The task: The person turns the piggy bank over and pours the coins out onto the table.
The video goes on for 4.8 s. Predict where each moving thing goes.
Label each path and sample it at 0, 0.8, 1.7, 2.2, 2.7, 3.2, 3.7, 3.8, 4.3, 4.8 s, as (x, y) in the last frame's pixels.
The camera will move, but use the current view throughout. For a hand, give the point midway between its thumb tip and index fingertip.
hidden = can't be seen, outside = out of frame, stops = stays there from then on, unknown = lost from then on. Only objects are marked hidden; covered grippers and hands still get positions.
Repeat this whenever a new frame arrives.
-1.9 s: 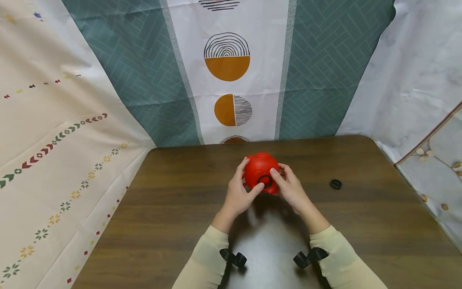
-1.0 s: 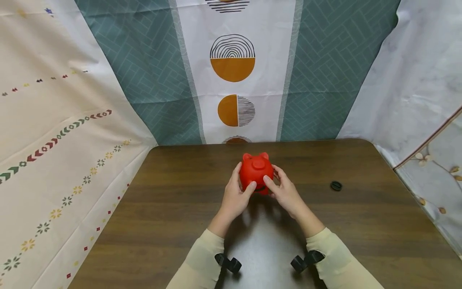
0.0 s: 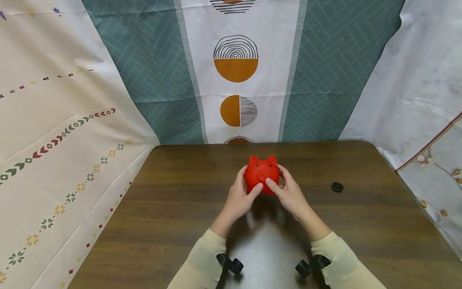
red piggy bank: (262, 176) (261, 177) (264, 175) (264, 170) (263, 176) (263, 177) (264, 176) (263, 177) (265, 173) (265, 167)

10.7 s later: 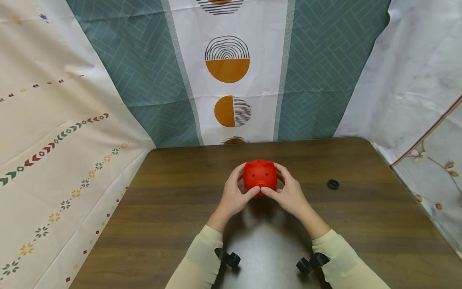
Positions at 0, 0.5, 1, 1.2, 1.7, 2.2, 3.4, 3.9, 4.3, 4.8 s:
red piggy bank: (260, 177) (260, 180) (260, 180) (260, 181) (261, 182) (263, 167) (260, 182) (261, 180) (261, 165) (262, 177)

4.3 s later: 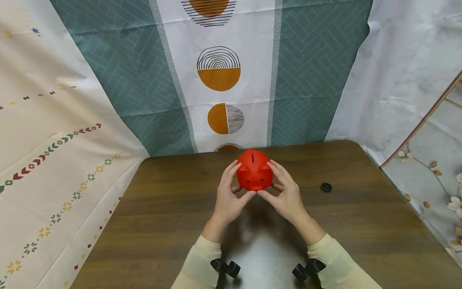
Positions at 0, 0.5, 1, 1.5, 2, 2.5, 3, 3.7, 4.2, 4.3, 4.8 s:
red piggy bank: (254, 170) (255, 182) (255, 182) (254, 170) (255, 183) (255, 179) (254, 170) (254, 169) (254, 183) (254, 176) (255, 182)
gold coin: hidden hidden (259, 210) (260, 220) stops

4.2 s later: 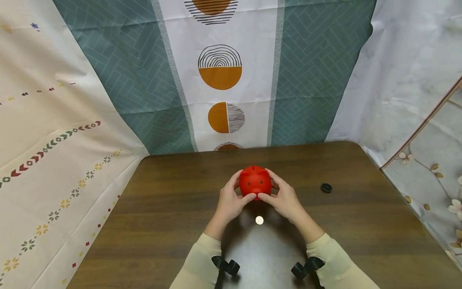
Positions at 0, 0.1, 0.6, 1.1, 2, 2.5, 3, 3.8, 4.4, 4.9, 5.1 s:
red piggy bank: (255, 183) (255, 176) (255, 182) (254, 183) (254, 181) (254, 171) (254, 183) (255, 181) (255, 180) stops

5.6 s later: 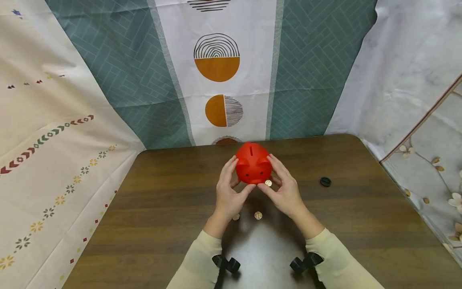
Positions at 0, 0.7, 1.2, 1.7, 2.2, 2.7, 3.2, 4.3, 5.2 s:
red piggy bank: (253, 164) (252, 168) (252, 175) (252, 172) (253, 171) (253, 171) (253, 162) (254, 172) (243, 175)
left hand: (245, 172) (245, 174) (245, 176) (245, 174) (245, 174) (245, 173) (246, 173) (245, 174) (234, 176)
right hand: (261, 172) (258, 174) (257, 176) (259, 174) (259, 174) (259, 174) (260, 172) (259, 174) (249, 177)

